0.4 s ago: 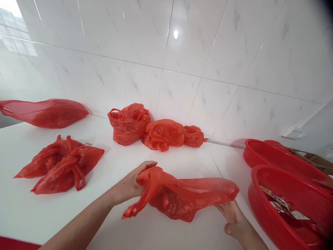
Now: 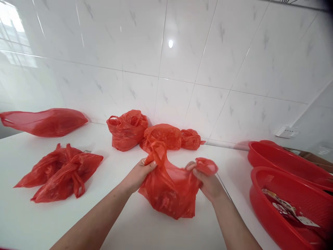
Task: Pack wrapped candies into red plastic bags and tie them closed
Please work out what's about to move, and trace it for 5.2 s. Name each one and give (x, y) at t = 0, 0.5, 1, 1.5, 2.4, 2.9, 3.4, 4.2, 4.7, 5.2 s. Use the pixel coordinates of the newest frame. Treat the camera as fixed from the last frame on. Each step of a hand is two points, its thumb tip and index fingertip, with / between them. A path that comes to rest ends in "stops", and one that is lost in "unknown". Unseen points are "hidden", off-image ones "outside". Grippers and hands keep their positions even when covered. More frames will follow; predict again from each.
red plastic bag: (171, 191) (172, 175) (172, 168) (172, 172) (177, 173) (176, 171) (175, 173) (179, 170) (179, 166) (169, 174)
left hand: (160, 163)/(162, 165) (163, 154)/(160, 159) (166, 155)/(162, 160) (165, 156)/(163, 160) (175, 167)/(177, 166) (166, 158)/(166, 163) (168, 158)/(166, 163) (164, 161)/(165, 162) (166, 160)/(161, 148) (165, 175)/(167, 173)
right hand: (193, 168)/(189, 170) (186, 150)/(174, 154) (179, 154)/(174, 161) (171, 161)/(169, 158) (178, 157)/(178, 163) (182, 156)/(174, 160) (176, 167)/(176, 158) (193, 162)/(192, 159) (194, 160)/(191, 161) (180, 163)/(177, 167)

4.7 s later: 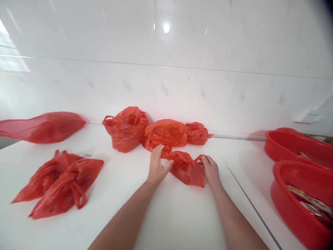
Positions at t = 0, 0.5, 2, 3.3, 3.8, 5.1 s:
red plastic bag: (187, 169) (178, 182) (66, 171) stops
red plastic bag: (166, 133) (166, 133) (166, 133) (182, 147) (183, 161) (190, 176)
left hand: (172, 161)/(165, 147) (172, 177)/(174, 175) (138, 174)/(135, 161) (168, 161)/(164, 151) (169, 162)/(166, 155) (189, 191)/(201, 189)
right hand: (203, 158)/(199, 158) (187, 163)/(184, 166) (182, 166)/(179, 166) (186, 171)/(187, 170) (185, 185)/(189, 170) (189, 187)/(189, 178)

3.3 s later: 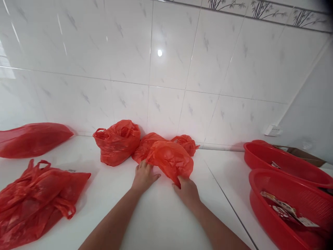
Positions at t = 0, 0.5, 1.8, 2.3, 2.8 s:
red plastic bag: (172, 159) (173, 173) (179, 187) (176, 202) (175, 195)
left hand: (159, 173)/(155, 164) (159, 175)/(157, 167) (176, 200)/(186, 196) unknown
right hand: (176, 183)/(177, 182) (175, 198)/(179, 182) (179, 200)/(178, 191) (188, 188)/(184, 187) (196, 174)/(191, 174)

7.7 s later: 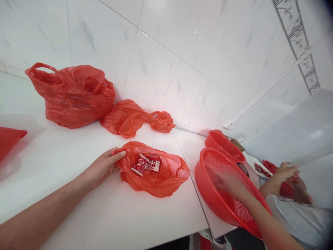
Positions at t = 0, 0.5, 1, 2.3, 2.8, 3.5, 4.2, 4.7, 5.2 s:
red plastic bag: (153, 172) (151, 173) (148, 171) (157, 164) (156, 161) (155, 153) (154, 154) (151, 160) (151, 168)
small bunch of red wrapped candies: (217, 182) (172, 176) (150, 168) hidden hidden hidden hidden hidden hidden
left hand: (127, 153)/(129, 159) (127, 154)/(128, 159) (127, 154)/(132, 156) (130, 124)/(126, 132) (115, 143)/(116, 127) (143, 136)/(142, 134) (146, 136)/(146, 138) (140, 140)/(140, 142) (152, 147)/(149, 149)
right hand: (217, 177)/(215, 169) (176, 181)/(167, 171) (177, 169)/(175, 167) (201, 142)/(198, 141) (199, 155)/(197, 147) (174, 141)/(172, 136) (169, 139)/(164, 141) (173, 138)/(156, 142) (151, 150)/(147, 140)

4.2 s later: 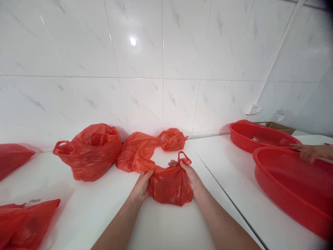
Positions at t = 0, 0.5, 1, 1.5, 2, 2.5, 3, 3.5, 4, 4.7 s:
red plastic bag: (169, 185) (167, 196) (168, 209) (171, 207) (170, 204) (174, 201) (177, 199) (175, 183) (179, 181) (111, 194)
left hand: (155, 167)/(157, 168) (151, 174)/(152, 176) (163, 179)/(161, 182) (165, 183)/(163, 170) (157, 176)/(158, 179) (165, 181)/(164, 187) (165, 183)/(165, 185) (148, 176)/(149, 179) (163, 184)/(157, 170) (101, 193)/(106, 180)
right hand: (181, 161)/(177, 164) (183, 159)/(166, 171) (161, 186)/(156, 171) (169, 173)/(173, 186) (169, 178)/(164, 170) (177, 176)/(172, 174) (182, 171)/(176, 165) (198, 166)/(202, 164) (192, 162)/(191, 163) (179, 169)/(175, 171)

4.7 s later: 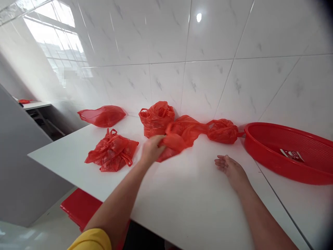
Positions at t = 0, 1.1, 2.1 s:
red plastic bag: (172, 147) (114, 143) (114, 143)
red plastic bag: (186, 128) (186, 128) (188, 135)
left hand: (163, 145)/(167, 139) (161, 147)/(163, 141) (187, 154)/(190, 157)
right hand: (225, 156)/(218, 157) (188, 153)/(193, 141) (193, 153)/(198, 144)

